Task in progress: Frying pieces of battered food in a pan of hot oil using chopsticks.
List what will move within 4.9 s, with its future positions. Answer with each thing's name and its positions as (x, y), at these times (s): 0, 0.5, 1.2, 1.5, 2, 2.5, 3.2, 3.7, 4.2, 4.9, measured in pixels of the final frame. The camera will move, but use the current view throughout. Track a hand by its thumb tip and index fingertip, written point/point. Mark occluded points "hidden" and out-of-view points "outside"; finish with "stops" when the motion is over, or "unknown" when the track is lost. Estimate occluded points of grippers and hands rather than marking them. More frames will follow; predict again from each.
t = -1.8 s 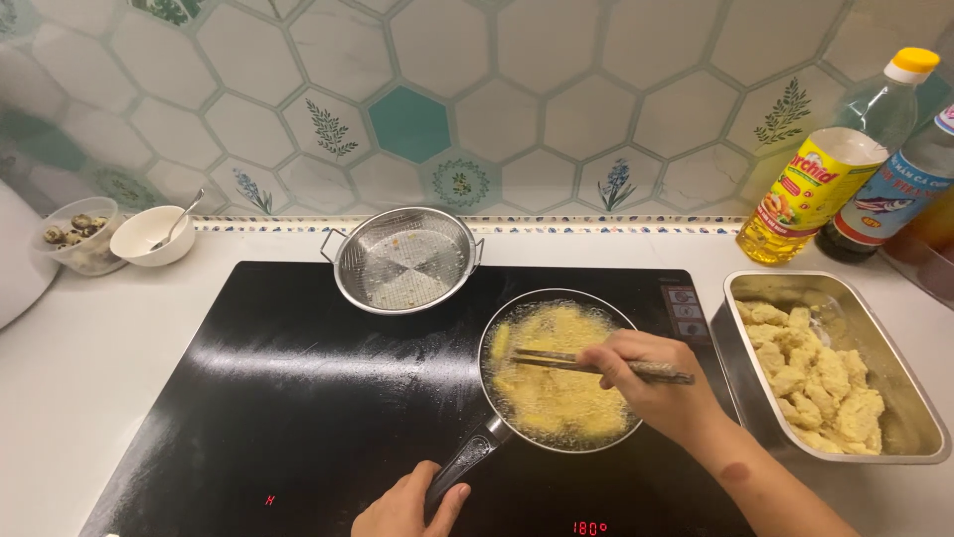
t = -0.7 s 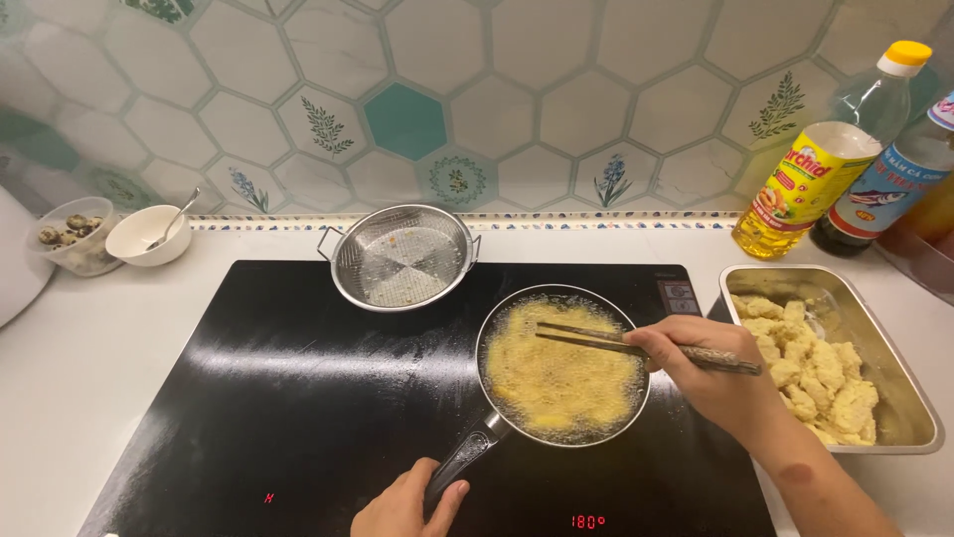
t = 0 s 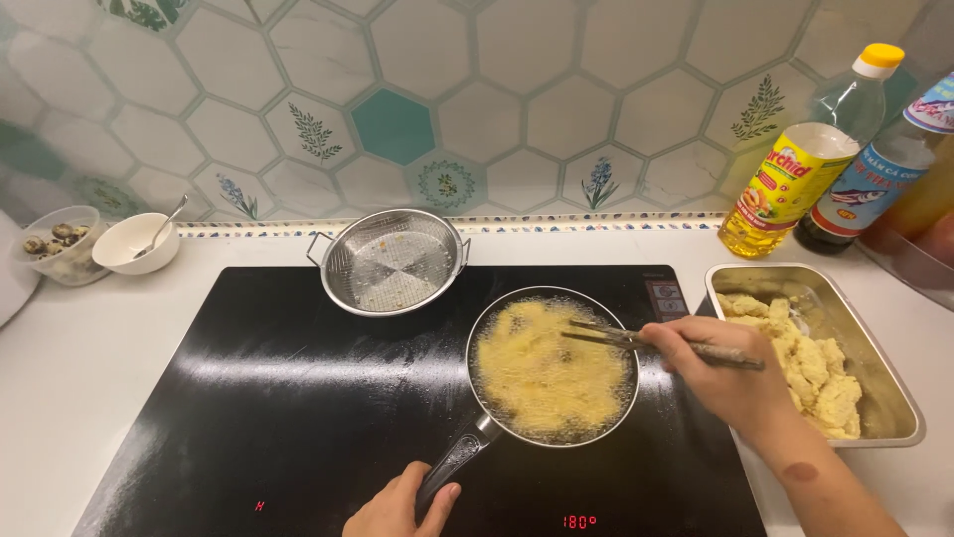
pair of dark chopsticks: (662, 346) (688, 358) (692, 362) (693, 371) (729, 383) (672, 423) (655, 406) (627, 382) (603, 342) (654, 319)
left hand: (451, 488)/(431, 494) (451, 487)/(428, 475) (451, 486)/(430, 486) stops
right hand: (658, 337)/(652, 334) (669, 342)/(673, 347) (681, 343)/(677, 349) (680, 341)/(673, 355) (718, 345)/(703, 362) (644, 428)/(647, 422) (640, 395)/(630, 390) (616, 368)/(611, 371) (599, 333)/(592, 332) (654, 311)/(642, 305)

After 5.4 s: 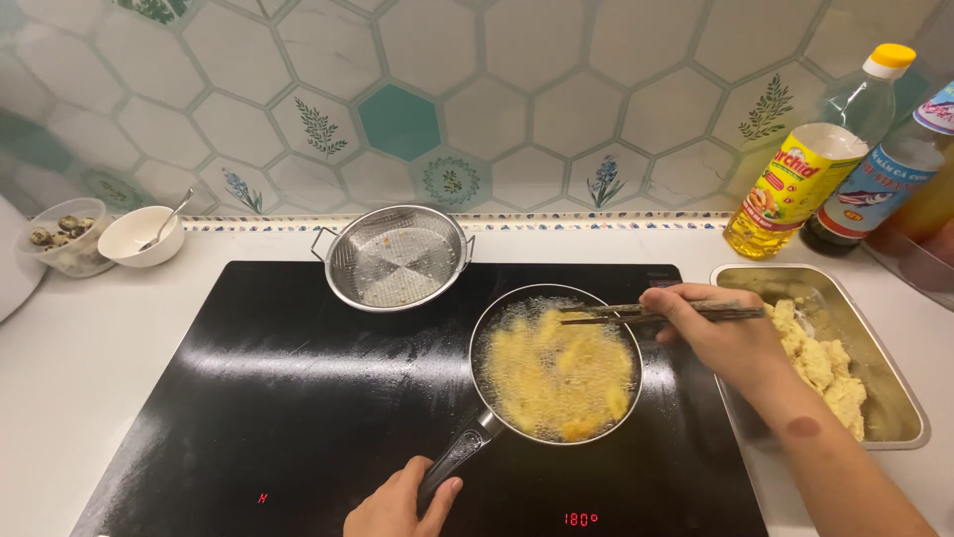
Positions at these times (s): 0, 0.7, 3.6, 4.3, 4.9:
pair of dark chopsticks: (662, 313) (697, 313) (900, 347) (690, 345) (670, 384)
small pale battered piece: hidden hidden (748, 303) (581, 319) hidden
right hand: (657, 300)/(649, 302) (694, 296)/(679, 298) outside (675, 344)/(674, 340) (651, 397)/(648, 383)

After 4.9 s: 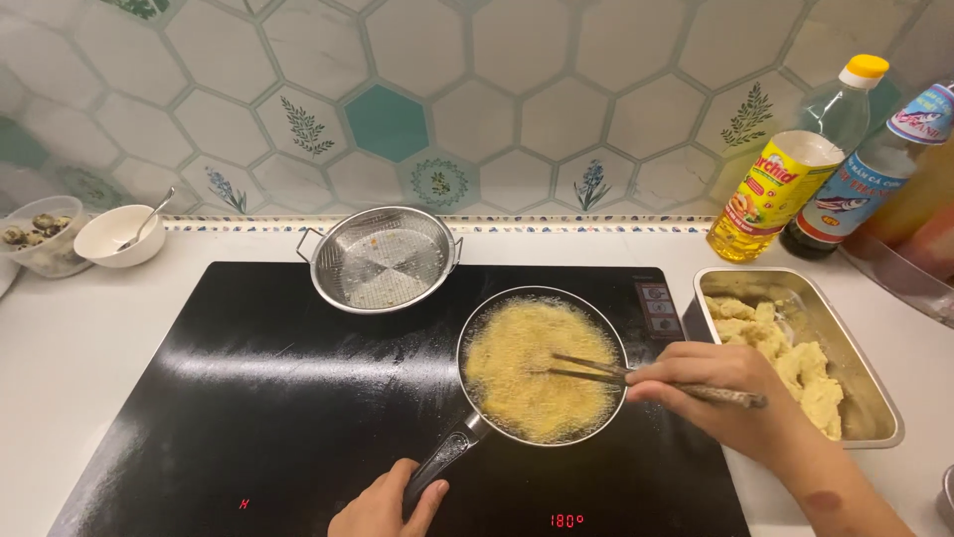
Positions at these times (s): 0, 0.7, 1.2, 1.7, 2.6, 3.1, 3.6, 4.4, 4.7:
pair of dark chopsticks: (656, 382) (673, 345) (669, 338) (653, 356) (674, 373) (633, 400) (616, 423) (699, 372) (678, 388)
left hand: (440, 485)/(417, 485) (443, 486)/(419, 486) (441, 485)/(418, 482) (441, 487)/(421, 488) (444, 485)/(421, 481) (446, 488)/(424, 481) (450, 487)/(426, 492) (459, 491)/(433, 484) (442, 465)/(415, 484)
right hand: (638, 394)/(634, 381) (679, 337)/(661, 342) (712, 314)/(677, 329) (710, 339)/(669, 350) (676, 357)/(663, 358) (623, 399)/(620, 388) (604, 433)/(601, 422) (697, 352)/(678, 357) (679, 379)/(662, 379)

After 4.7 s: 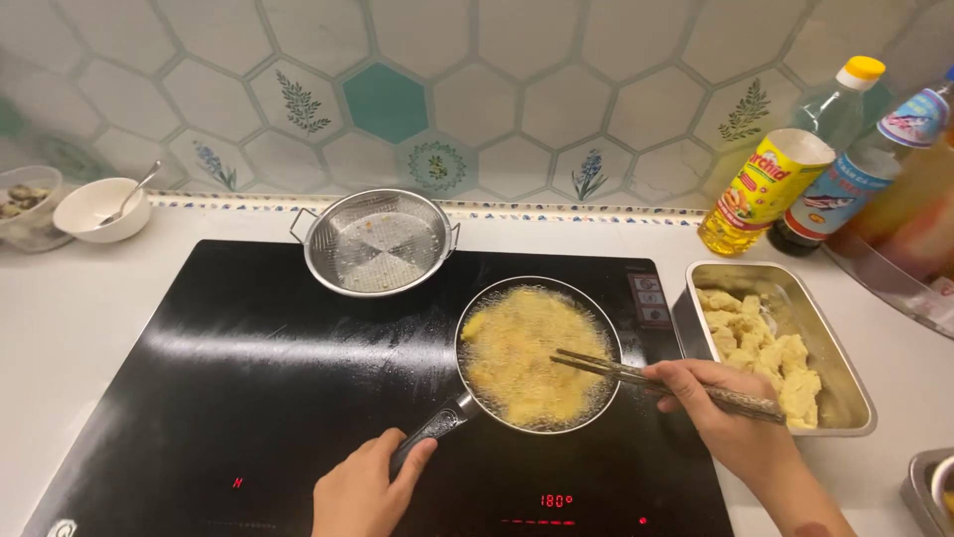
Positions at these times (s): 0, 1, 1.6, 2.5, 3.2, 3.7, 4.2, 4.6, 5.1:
pair of dark chopsticks: (666, 383) (674, 400) (714, 390) (691, 397) (635, 400) (679, 368) (657, 381) (635, 384) (605, 371)
right hand: (668, 374)/(651, 374) (656, 414)/(649, 397) (749, 364)/(717, 383) (686, 378)/(678, 395) (607, 407)/(611, 386) (725, 335)/(691, 348) (648, 370)/(645, 366) (621, 391)/(621, 385) (607, 367)/(599, 359)

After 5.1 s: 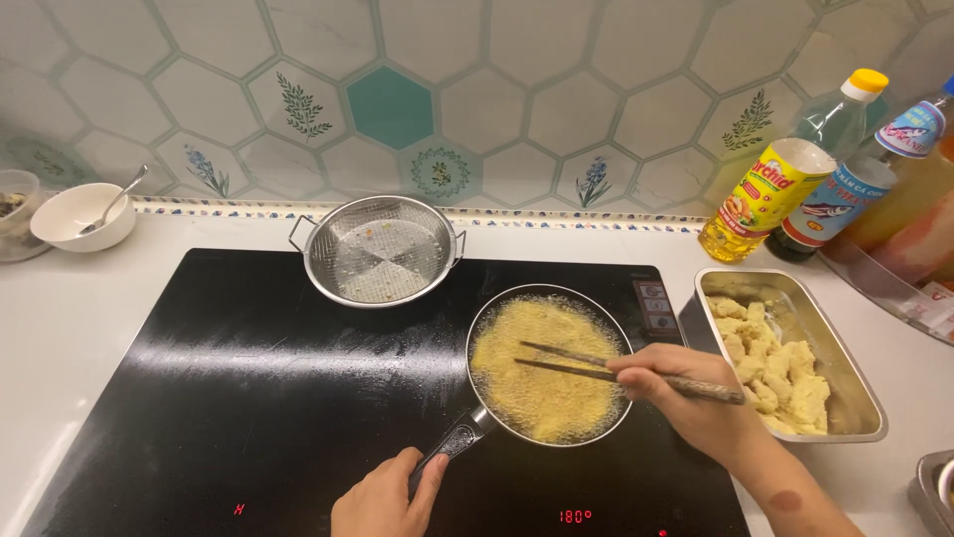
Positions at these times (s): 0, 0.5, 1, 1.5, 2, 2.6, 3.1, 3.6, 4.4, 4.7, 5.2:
pair of dark chopsticks: (629, 374) (604, 370) (609, 351) (650, 336) (679, 348) (686, 351) (701, 361) (677, 358) (726, 350) (674, 362) (652, 383)
right hand: (632, 370)/(621, 363) (598, 377)/(590, 360) (612, 347)/(601, 341) (647, 326)/(633, 324) (672, 332)/(661, 335) (682, 328)/(673, 328) (692, 339)/(685, 346) (665, 357)/(660, 343) (750, 321)/(705, 340) (674, 355)/(667, 345) (636, 385)/(635, 374)

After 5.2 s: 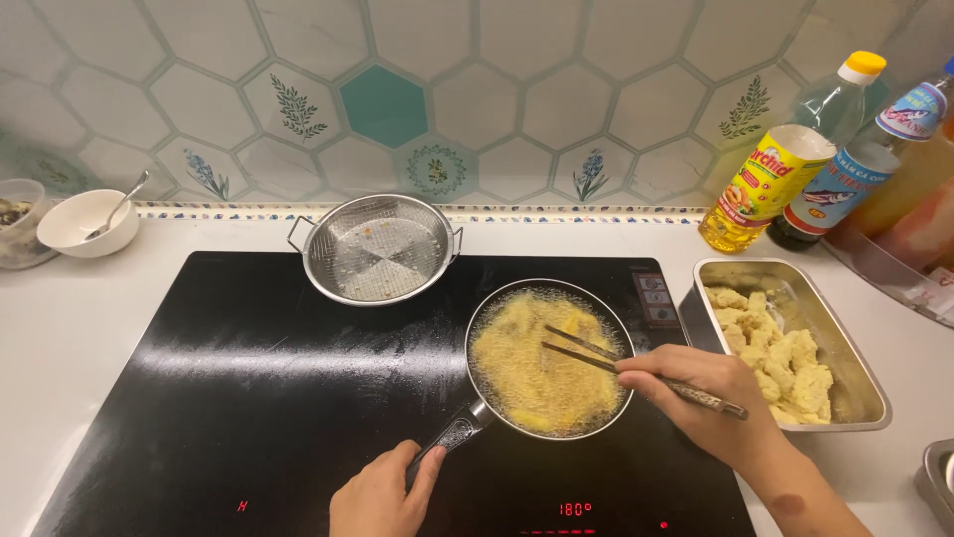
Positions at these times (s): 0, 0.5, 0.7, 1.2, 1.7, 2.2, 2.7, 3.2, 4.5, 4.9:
pair of dark chopsticks: (645, 374) (628, 370) (595, 381) (587, 357) (613, 324) (630, 313) (633, 320) (675, 330) (718, 351) (708, 375)
golden battered piece: hidden hidden hidden (508, 317) (506, 295) (517, 303) (517, 309) hidden hidden hidden
right hand: (629, 376)/(629, 366) (613, 373)/(611, 360) (586, 381)/(583, 367) (567, 370)/(566, 356) (606, 333)/(597, 324) (646, 291)/(624, 300) (626, 313)/(614, 313) (666, 307)/(657, 315) (705, 320)/(696, 327) (693, 357)/(697, 363)

